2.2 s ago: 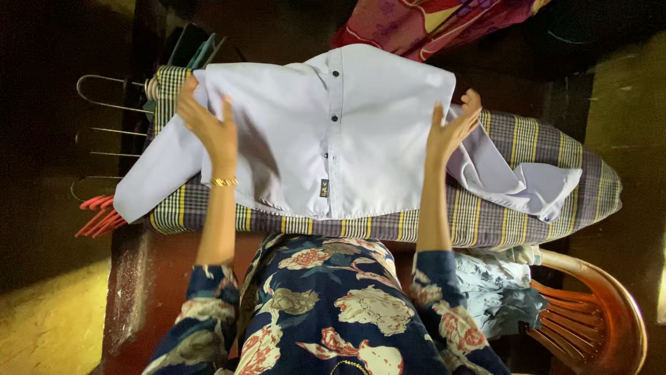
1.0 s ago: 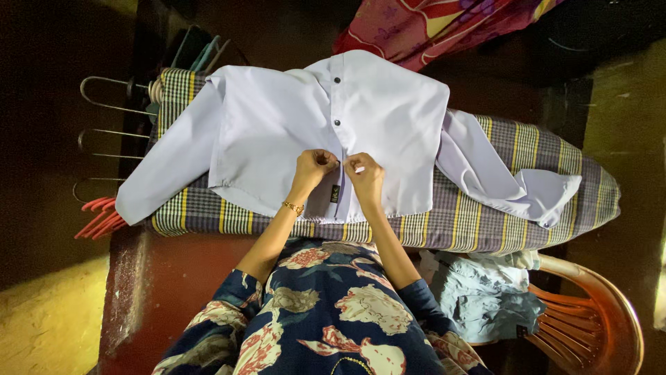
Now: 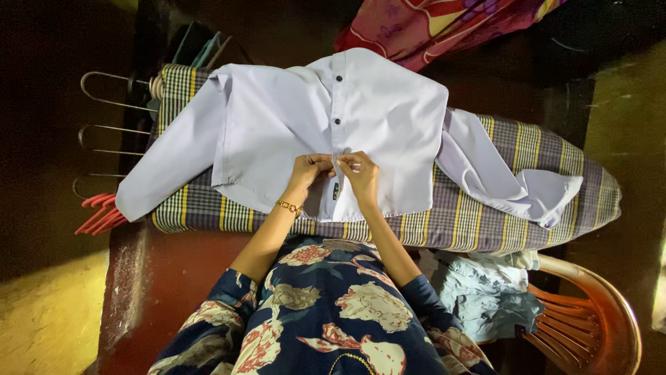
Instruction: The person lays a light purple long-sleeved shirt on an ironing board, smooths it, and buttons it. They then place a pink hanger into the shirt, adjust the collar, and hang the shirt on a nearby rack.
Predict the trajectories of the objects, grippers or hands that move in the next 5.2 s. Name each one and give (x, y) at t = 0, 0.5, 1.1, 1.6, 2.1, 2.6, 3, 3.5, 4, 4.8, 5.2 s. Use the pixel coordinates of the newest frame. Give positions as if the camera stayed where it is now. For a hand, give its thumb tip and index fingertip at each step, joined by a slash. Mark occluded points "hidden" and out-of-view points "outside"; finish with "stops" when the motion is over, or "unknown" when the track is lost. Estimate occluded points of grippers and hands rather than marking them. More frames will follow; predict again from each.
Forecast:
light purple long-sleeved shirt: (335, 133) (336, 134) (333, 135) (334, 135) (333, 135) (334, 136) (336, 137) (346, 150) (347, 160) (355, 149) (341, 177)
left hand: (330, 161)/(335, 160) (332, 158)/(335, 161) (333, 161)/(333, 164) (337, 164)/(331, 158) (335, 165)/(330, 160) (315, 154)/(310, 147) (245, 137)/(223, 126) (198, 190)/(204, 195) (233, 152)/(233, 161) (193, 116)/(200, 113) (220, 232)/(227, 230)
right hand: (340, 162)/(341, 157) (340, 164)/(340, 155) (337, 169)/(341, 159) (339, 166)/(345, 160) (343, 165)/(344, 161) (365, 158)/(374, 150) (419, 146)/(432, 142) (479, 181)/(477, 174) (439, 190)/(445, 189) (516, 149)/(524, 139) (441, 247)/(442, 236)

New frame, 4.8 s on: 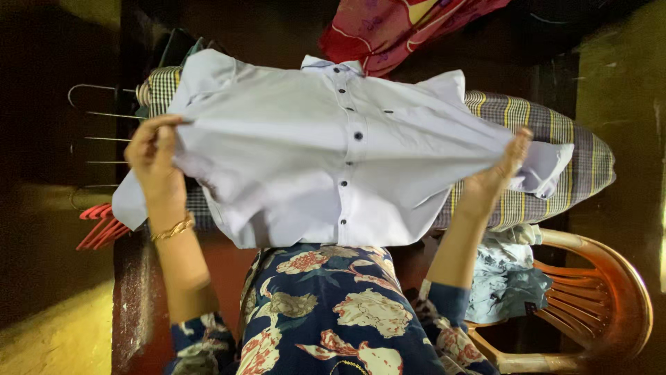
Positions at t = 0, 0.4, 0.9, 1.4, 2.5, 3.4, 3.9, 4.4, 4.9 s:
light purple long-sleeved shirt: (338, 151) (330, 177) (328, 175) (330, 169) (316, 221) (315, 215) (263, 203) (231, 189) (201, 181)
pink plastic hanger: hidden (340, 70) (340, 63) (350, 53) (458, 206) (276, 216) (178, 207) (202, 166) (177, 167)
left hand: (172, 130)/(179, 126) (213, 240)/(220, 237) (269, 133)/(259, 121) (301, 92)/(294, 81) (253, 297)/(239, 274) (263, 229)/(259, 217) (165, 217)/(159, 206) (186, 181)/(172, 169) (159, 172)/(154, 160)
right hand: (501, 141)/(509, 129) (435, 239)/(436, 228) (406, 122)/(409, 110) (339, 79)/(345, 61) (434, 213)/(432, 195) (324, 223)/(312, 191) (409, 203)/(411, 200) (354, 187)/(352, 176) (244, 185)/(233, 167)

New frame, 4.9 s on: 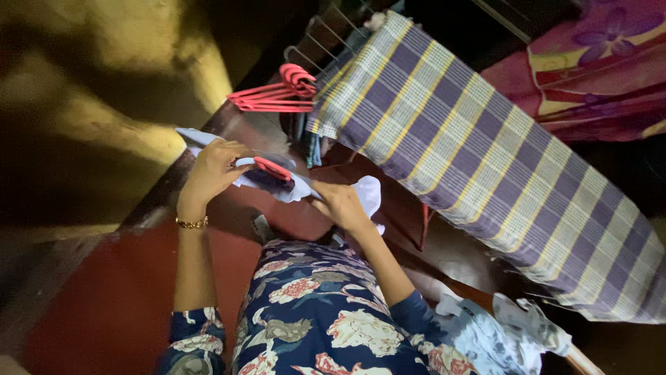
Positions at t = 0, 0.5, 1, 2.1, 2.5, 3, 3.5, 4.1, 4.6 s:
light purple long-sleeved shirt: (286, 187) (267, 150) (271, 119) (255, 110) (251, 112) (251, 107) (276, 110) stops
pink plastic hanger: (271, 169) (283, 110) (283, 76) (271, 87) (272, 102) (269, 98) (282, 96) stops
bunch of pink plastic hangers: (277, 94) (277, 94) (277, 94) (277, 94) (277, 94) (277, 94) (277, 94) (306, 221) (295, 236)
left hand: (254, 167)/(254, 156) (266, 107)/(272, 92) (281, 72)/(289, 65) (273, 79)/(282, 80) (272, 88)/(278, 88) (266, 84)/(279, 81) (266, 68)/(271, 68) (262, 195)/(255, 189) (239, 212)/(247, 198)
right hand: (313, 203)/(311, 185) (285, 172)/(287, 167) (259, 150)/(264, 137) (249, 140)/(253, 135) (252, 139)/(253, 133) (258, 135)/(262, 132) (224, 177)/(234, 176) (243, 196)/(247, 190) (229, 202)/(242, 194)

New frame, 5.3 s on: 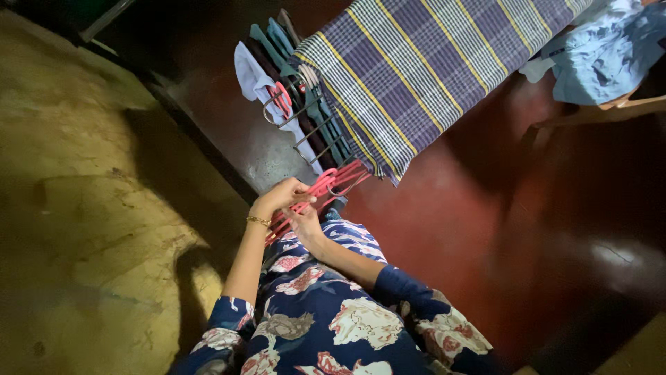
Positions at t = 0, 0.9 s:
bunch of pink plastic hangers: (317, 194) (329, 186)
left hand: (313, 202)/(306, 201) (322, 202)/(326, 187)

